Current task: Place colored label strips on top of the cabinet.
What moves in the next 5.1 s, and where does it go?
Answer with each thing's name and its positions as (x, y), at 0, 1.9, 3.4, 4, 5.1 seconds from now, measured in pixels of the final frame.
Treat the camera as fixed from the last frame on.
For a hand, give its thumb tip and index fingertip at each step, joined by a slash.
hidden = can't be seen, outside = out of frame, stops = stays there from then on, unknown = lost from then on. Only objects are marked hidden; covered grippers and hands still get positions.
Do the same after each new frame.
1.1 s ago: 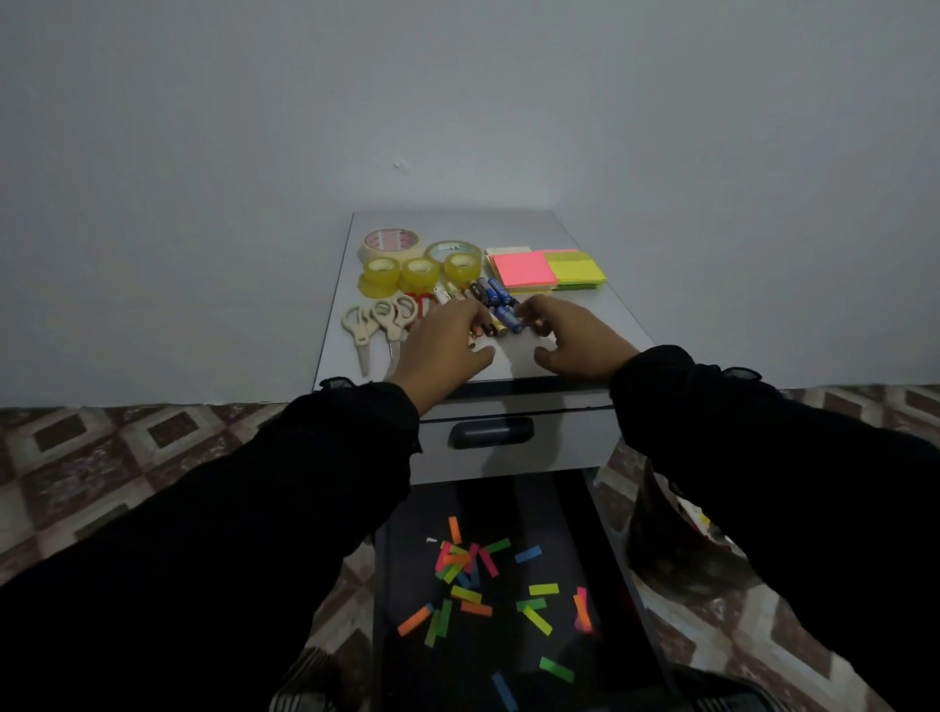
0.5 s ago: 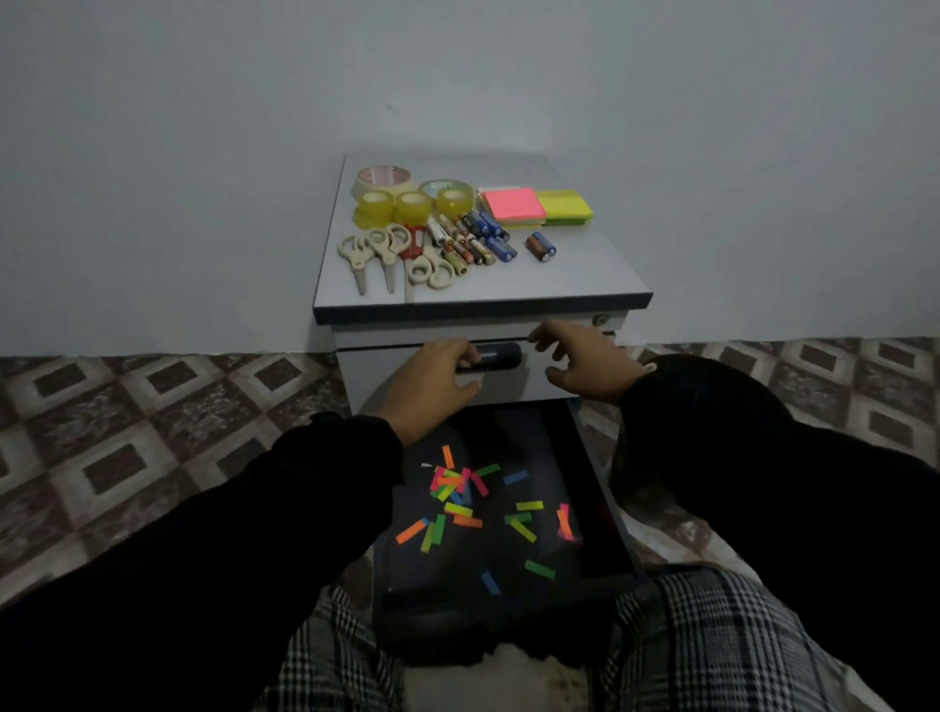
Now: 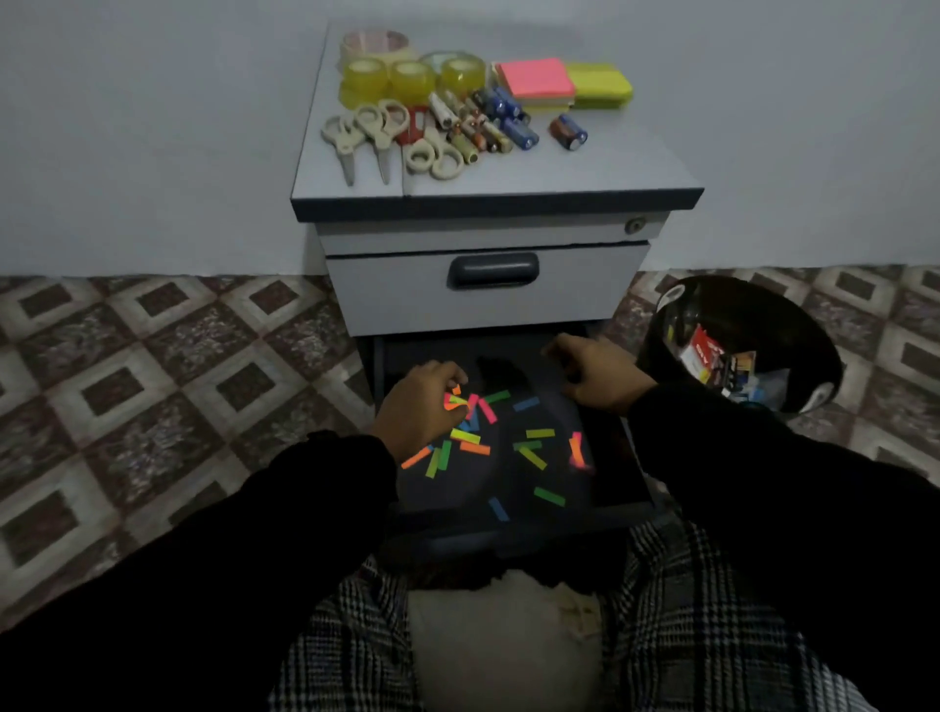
left hand: (465, 413)/(463, 387) (469, 477)/(434, 466) (455, 396)/(453, 393) (478, 442)/(476, 393) (465, 427)/(463, 420)
right hand: (558, 382)/(547, 350) (523, 452)/(515, 441) (522, 415)/(522, 386) (501, 434)/(503, 379) (505, 423)/(501, 414)

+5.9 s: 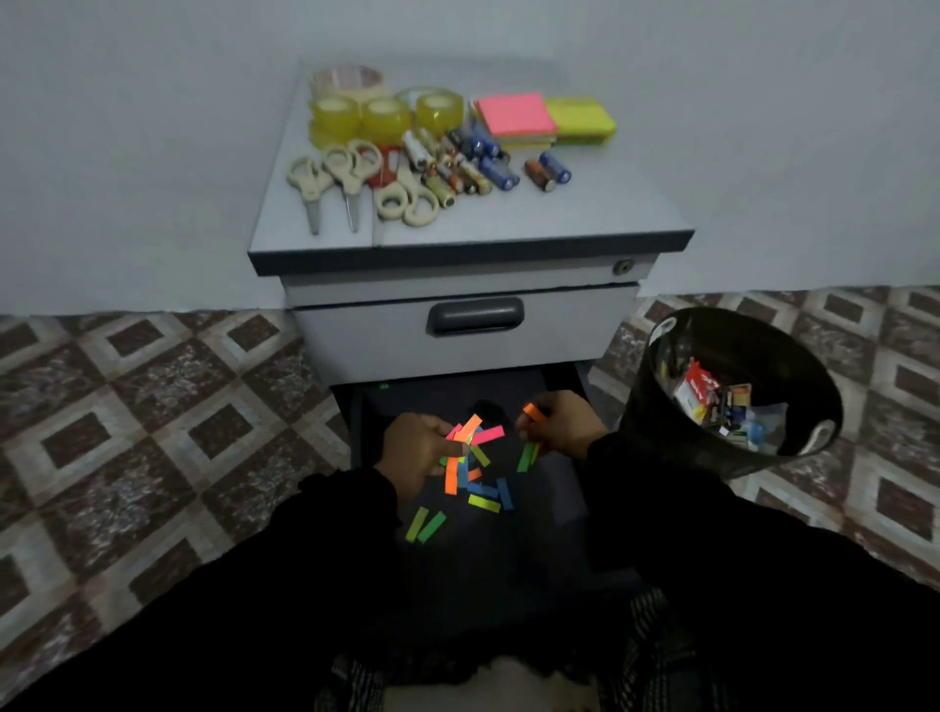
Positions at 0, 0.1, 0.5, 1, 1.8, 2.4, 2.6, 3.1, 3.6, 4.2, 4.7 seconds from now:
large bunch of multicolored label strips: (463, 446) (470, 430) (524, 330) (549, 203) (572, 166) (524, 150) (517, 144) (573, 169) (561, 169) stops
small bunch of orange and green label strips: (530, 433) (535, 417) (581, 318) (624, 193) (643, 171) (601, 159) (581, 170) (601, 174) stops
left hand: (470, 452)/(462, 442) (475, 436)/(468, 427) (531, 336)/(523, 324) (554, 204)/(542, 186) (589, 147)/(563, 144) (532, 136)/(511, 125) (526, 135)/(505, 115) (572, 156)/(564, 146) (544, 145)/(542, 126) (547, 128)/(542, 132) (492, 337)/(491, 321)
right hand: (528, 433)/(523, 430) (533, 419)/(529, 416) (576, 321)/(569, 318) (622, 196)/(611, 192) (644, 170)/(634, 170) (611, 154)/(596, 152) (612, 150)/(588, 146) (625, 144)/(607, 141) (623, 136)/(602, 133) (612, 138)/(597, 131) (570, 286)/(557, 281)

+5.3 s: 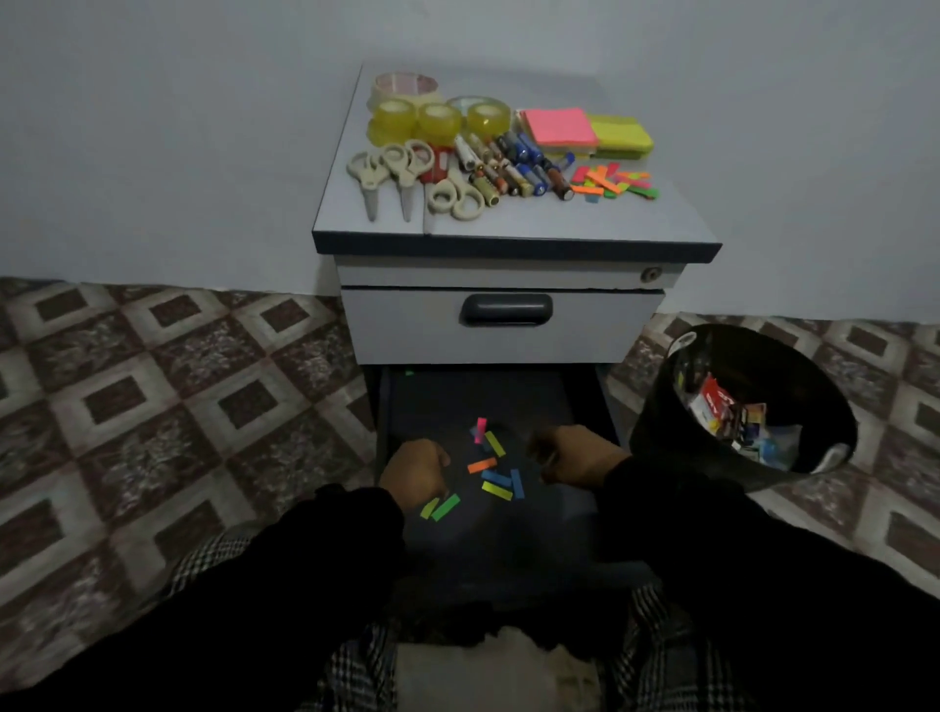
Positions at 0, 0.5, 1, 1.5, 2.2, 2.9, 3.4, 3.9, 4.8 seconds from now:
bunch of green and yellow label strips: (439, 508) (452, 498) (470, 479) (460, 483) (460, 483) (460, 482) (467, 477) (462, 470) (457, 461)
left hand: (442, 491)/(442, 467) (441, 491)/(432, 496) (462, 466)/(457, 459) (454, 417)/(429, 387) (448, 398)/(417, 371) (459, 454)/(438, 419) (471, 482)/(462, 439) (454, 461)/(454, 451) (446, 454)/(446, 459)
right hand: (540, 474)/(529, 447) (515, 500)/(508, 480) (508, 478)/(495, 458) (486, 466)/(495, 418) (487, 460)/(500, 415) (490, 468)/(488, 418) (489, 472)/(485, 434) (492, 480)/(492, 435) (509, 465)/(516, 443)

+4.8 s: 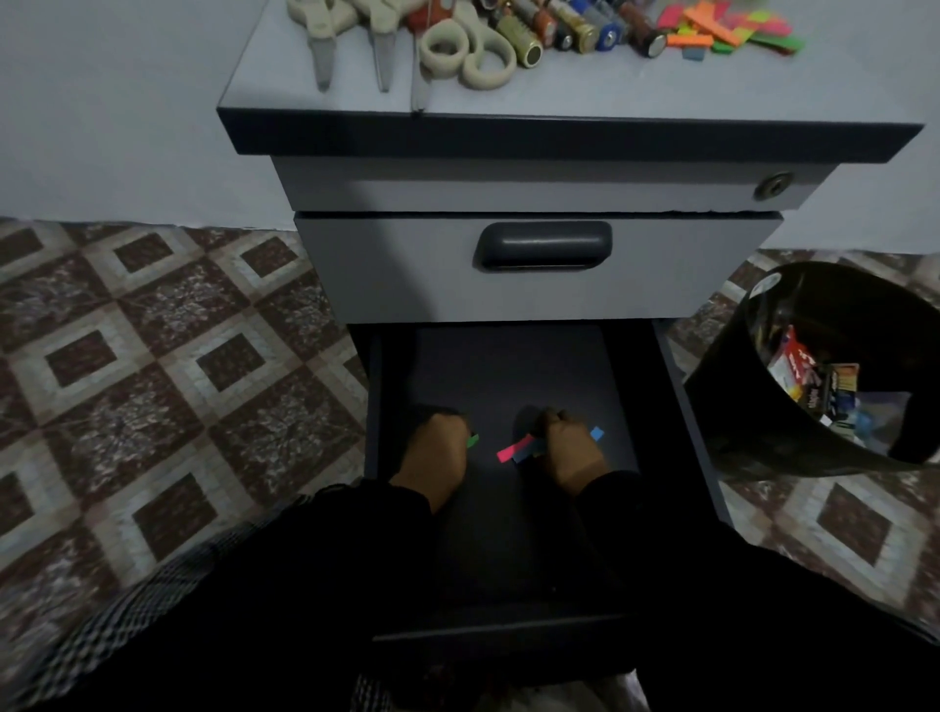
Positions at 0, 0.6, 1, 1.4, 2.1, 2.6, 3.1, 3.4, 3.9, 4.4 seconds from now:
bunch of green and yellow label strips: (472, 442) (515, 441) (505, 437) (505, 423) (480, 419) (483, 436) (474, 426) (480, 443) hidden hidden
bunch of pink, blue and orange label strips: (526, 448) (553, 434) (563, 444) (560, 446) (532, 466) (542, 458) (520, 473) (524, 476) (577, 440) (575, 441)
yellow label strip: hidden (550, 463) (550, 463) (550, 463) (550, 463) (550, 463) (550, 463) (550, 463) (550, 463) (513, 526)
left hand: (457, 435)/(457, 440) (503, 457)/(512, 436) (494, 448)/(501, 432) (495, 439)/(500, 422) (468, 436)/(476, 420) (480, 450)/(482, 429) (471, 439)/(472, 419) (475, 456)/(478, 434) (514, 541)/(512, 546) (508, 503)/(506, 508)
right hand: (536, 447)/(544, 417) (576, 427)/(581, 413) (590, 434)/(588, 421) (581, 437)/(578, 421) (552, 448)/(555, 443) (564, 439)/(570, 438) (524, 463)/(513, 440) (530, 430)/(528, 422) (584, 450)/(586, 438) (576, 451)/(580, 438)

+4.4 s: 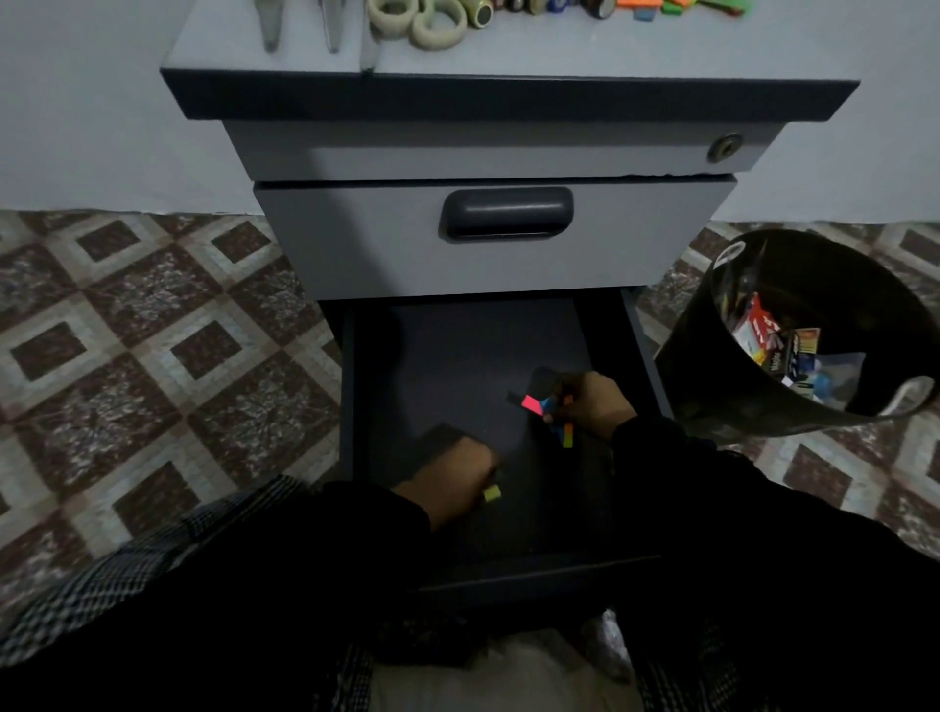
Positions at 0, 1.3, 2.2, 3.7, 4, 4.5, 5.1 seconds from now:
bunch of green and yellow label strips: hidden (463, 445) (470, 383) outside outside outside outside
bunch of pink, blue and orange label strips: (549, 410) (540, 437) (546, 395) outside stops
yellow label strip: (491, 493) (455, 456) (477, 400) outside (596, 1) hidden hidden
left hand: (485, 471)/(483, 477) (464, 452)/(459, 436) (483, 393)/(473, 376) outside outside outside (611, 51)/(606, 34)
right hand: (549, 419)/(554, 407) (538, 440)/(542, 427) (541, 402)/(546, 386) outside outside outside (739, 76)/(708, 55)

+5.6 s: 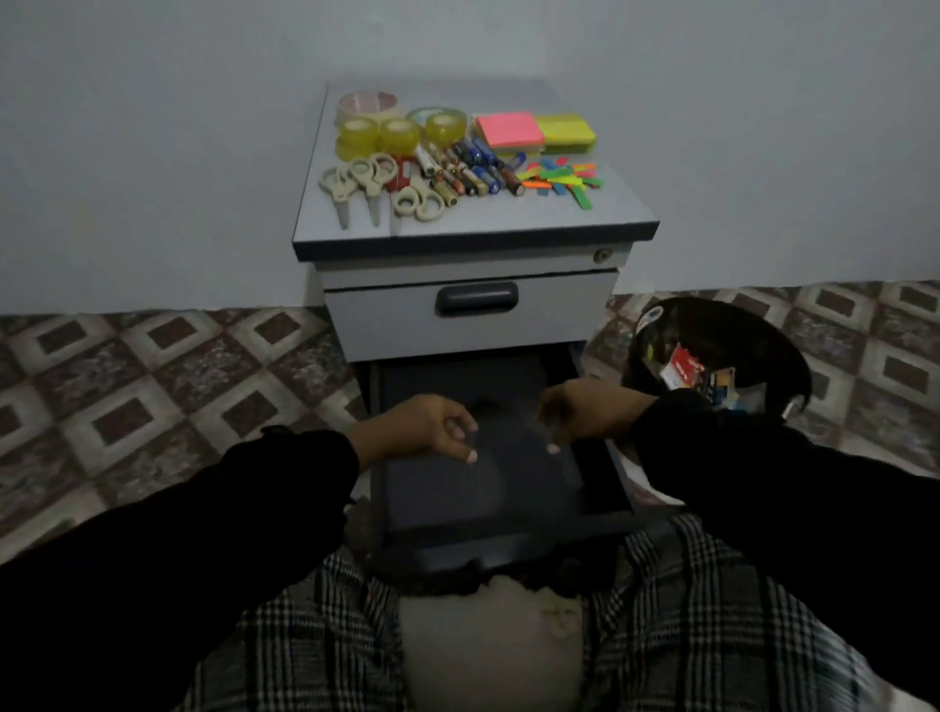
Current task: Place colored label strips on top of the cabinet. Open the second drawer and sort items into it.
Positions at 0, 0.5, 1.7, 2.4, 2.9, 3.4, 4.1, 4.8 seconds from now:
gray drawer with dark interior: (492, 462) (492, 462) (484, 447) (477, 400) (472, 379) (466, 372) stops
left hand: (474, 460)/(474, 434) (433, 552)/(439, 512) (414, 522)/(416, 503) (408, 401)/(382, 388) (394, 376)/(379, 373) (312, 340)/(365, 377) (310, 330)/(365, 373) (369, 338)/(329, 314)
right hand: (547, 447)/(535, 418) (565, 536)/(542, 499) (549, 505)/(521, 484) (521, 392)/(542, 395) (522, 372)/(524, 355) (498, 294)/(491, 295) (495, 293)/(490, 296) (498, 319)/(494, 315)

